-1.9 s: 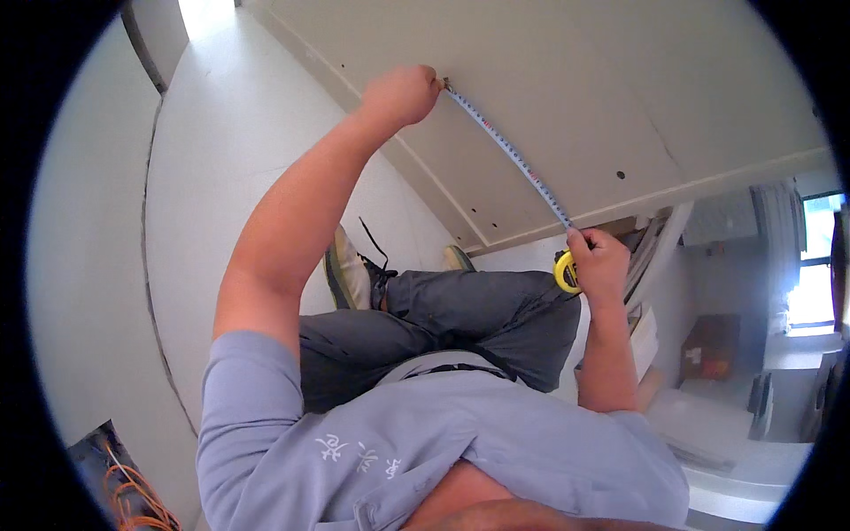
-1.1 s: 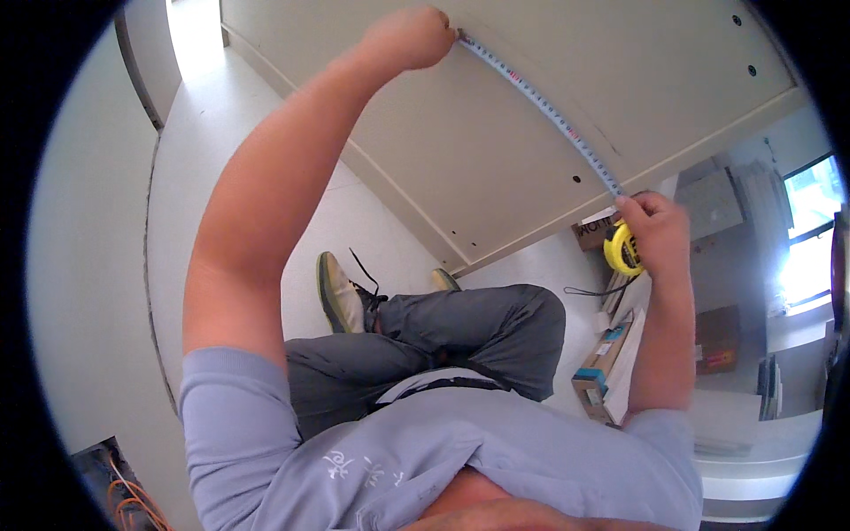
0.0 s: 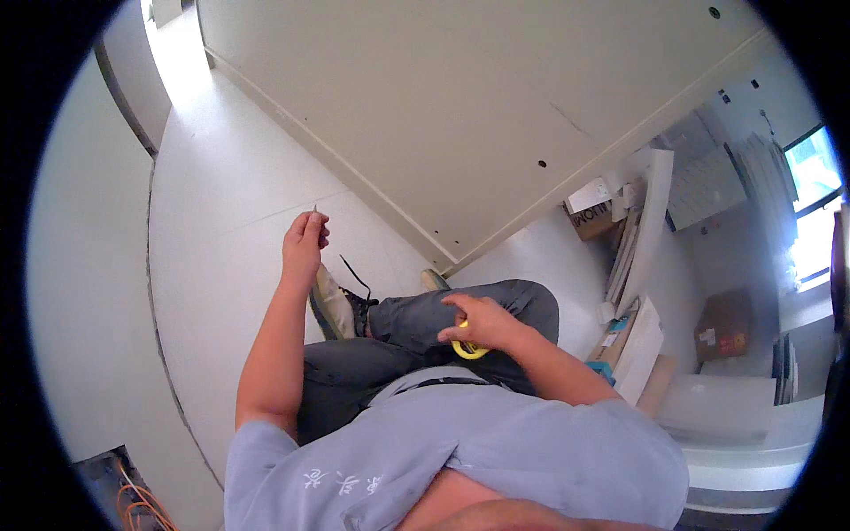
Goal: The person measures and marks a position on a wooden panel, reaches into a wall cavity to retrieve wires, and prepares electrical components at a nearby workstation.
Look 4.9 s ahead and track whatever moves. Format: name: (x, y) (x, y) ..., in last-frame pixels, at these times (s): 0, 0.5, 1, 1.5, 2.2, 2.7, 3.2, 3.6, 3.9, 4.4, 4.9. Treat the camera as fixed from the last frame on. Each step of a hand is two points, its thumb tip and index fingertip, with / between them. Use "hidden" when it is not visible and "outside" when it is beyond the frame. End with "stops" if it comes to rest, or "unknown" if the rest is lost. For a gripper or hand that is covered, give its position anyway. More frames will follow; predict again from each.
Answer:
yellow tape measure: (467, 346) (373, 334) (372, 334) (372, 334) (372, 334) (372, 334) (372, 334) hidden hidden hidden hidden
short green pencil: (316, 211) (350, 260) (371, 253) (365, 248) (356, 239) (360, 263) (337, 268) (465, 35) outside (421, 13) (423, 11)
left hand: (315, 213)/(326, 221) (350, 264)/(357, 271) (373, 256)/(376, 260) (368, 272)/(370, 270) (358, 245)/(361, 230) (352, 264)/(353, 258) (357, 278)/(361, 270) (376, 292)/(384, 291) (382, 305)/(389, 302) stops
right hand: (441, 338)/(447, 305) (370, 337)/(367, 319) (680, 242)/(713, 207) (671, 156)/(685, 124) (611, 233)/(649, 202) (365, 272)/(361, 249) (360, 261)/(333, 257) (470, 45)/(468, 31) outside (416, 4)/outside (417, 2)/outside

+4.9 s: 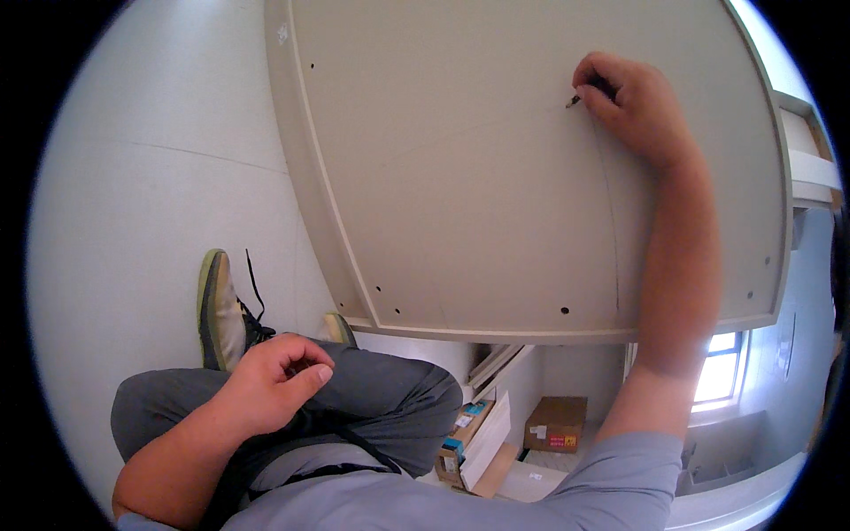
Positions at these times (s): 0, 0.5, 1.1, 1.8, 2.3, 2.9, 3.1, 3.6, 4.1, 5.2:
short green pencil: (578, 98) (580, 98) (581, 100) (586, 103) (591, 108) (590, 108) (591, 114) (593, 119) (589, 106) (583, 102)
right hand: (585, 89)/(586, 82) (586, 86)/(588, 82) (588, 88)/(589, 81) (597, 91)/(596, 83) (599, 91)/(600, 86) (601, 94)/(602, 87) (600, 97)/(602, 87) (602, 102)/(605, 95) (597, 91)/(598, 86) (589, 89)/(591, 83)

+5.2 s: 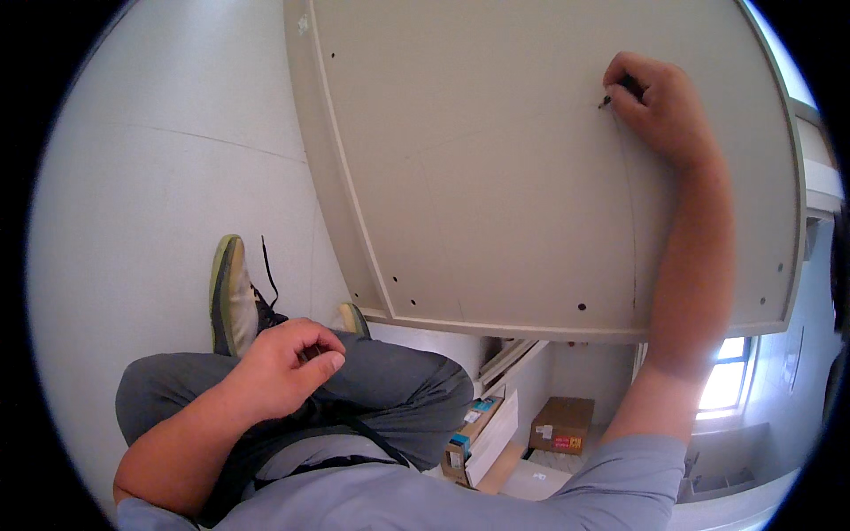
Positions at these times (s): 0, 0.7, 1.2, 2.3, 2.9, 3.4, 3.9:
short green pencil: (608, 100) (609, 99) (617, 105) (616, 100) (601, 95) (632, 61) (455, 178)
left hand: (337, 363)/(337, 355) (336, 359)/(334, 353) (335, 359)/(333, 353) (337, 360)/(335, 353) (338, 361)/(336, 352) (341, 364)/(338, 354) (361, 394)/(356, 374)
right hand: (615, 87)/(616, 82) (616, 86)/(617, 81) (627, 96)/(627, 88) (624, 87)/(625, 82) (611, 86)/(612, 81) (641, 59)/(640, 58) (452, 184)/(456, 171)

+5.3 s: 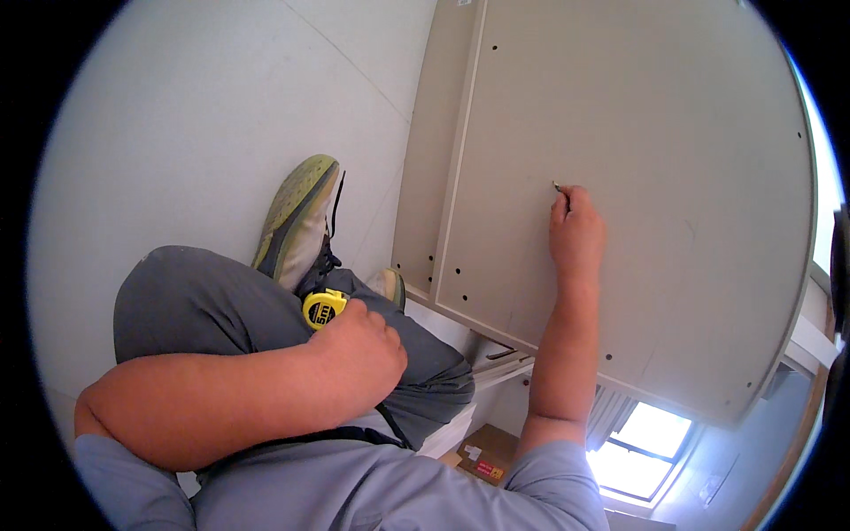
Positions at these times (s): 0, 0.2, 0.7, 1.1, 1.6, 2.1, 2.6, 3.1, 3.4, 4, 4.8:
left hand: (370, 373)/(379, 352) (369, 373)/(378, 351) (367, 371)/(375, 349) (365, 370)/(374, 347) (363, 368)/(373, 344) (363, 366)/(373, 341) (362, 364)/(370, 340) stops

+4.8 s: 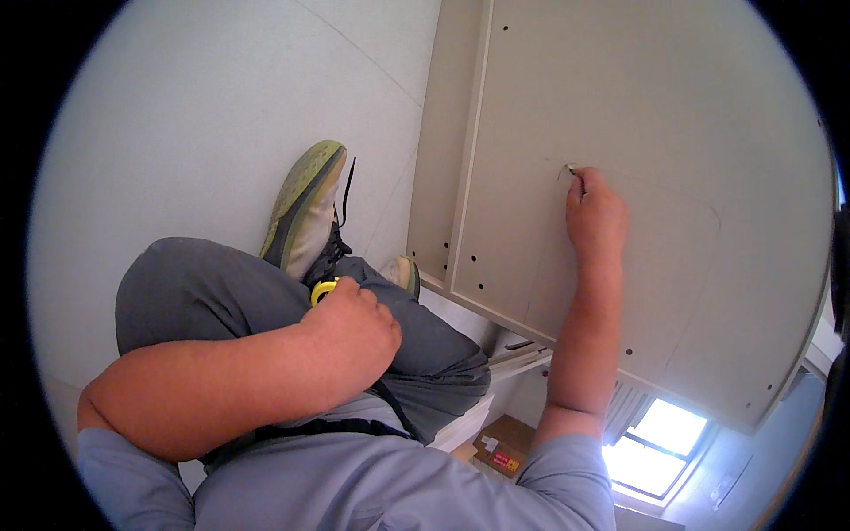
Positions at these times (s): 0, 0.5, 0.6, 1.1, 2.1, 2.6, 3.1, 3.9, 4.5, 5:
short green pencil: (575, 174) (587, 184) (577, 209) (438, 325) (386, 290) (368, 263) (416, 298) (669, 371) stops
left hand: (365, 358)/(374, 326) (359, 362)/(368, 321) (355, 358)/(362, 315) (342, 318)/(350, 282) (318, 306)/(330, 269) (316, 305)/(329, 272) stops
right hand: (576, 178)/(579, 176) (584, 189)/(587, 184) (568, 219)/(570, 208) (441, 343)/(437, 335) (381, 302)/(381, 279) (363, 271)/(369, 245) (413, 294)/(415, 278) (671, 382)/(677, 376) (675, 378)/(680, 371) (676, 376)/(680, 370)

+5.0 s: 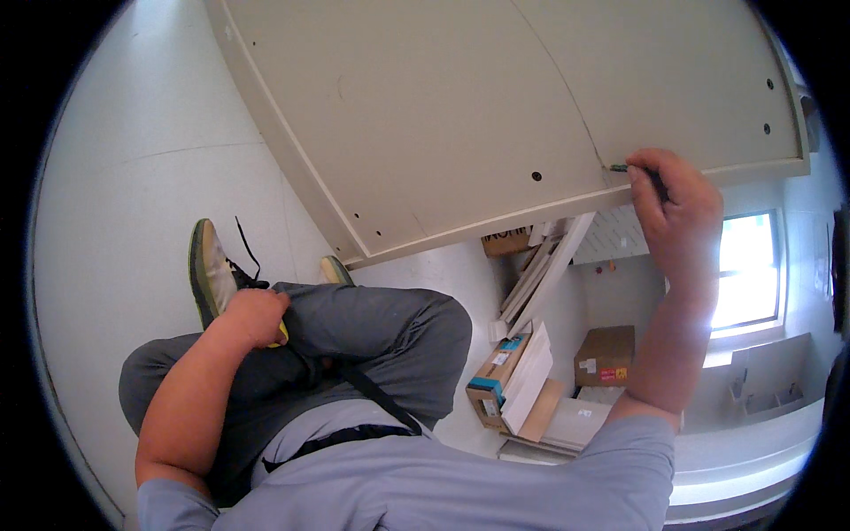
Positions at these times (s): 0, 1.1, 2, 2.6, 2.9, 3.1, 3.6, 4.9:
short green pencil: (622, 169) (624, 178) (621, 178) (441, 234) (440, 235) (442, 235) (443, 233) (321, 279)
right hand: (639, 169)/(638, 157) (641, 175)/(638, 165) (639, 172)/(640, 161) (451, 241)/(449, 230) (451, 240)/(448, 229) (451, 239)/(451, 229) (451, 234)/(452, 226) (318, 286)/(309, 274)

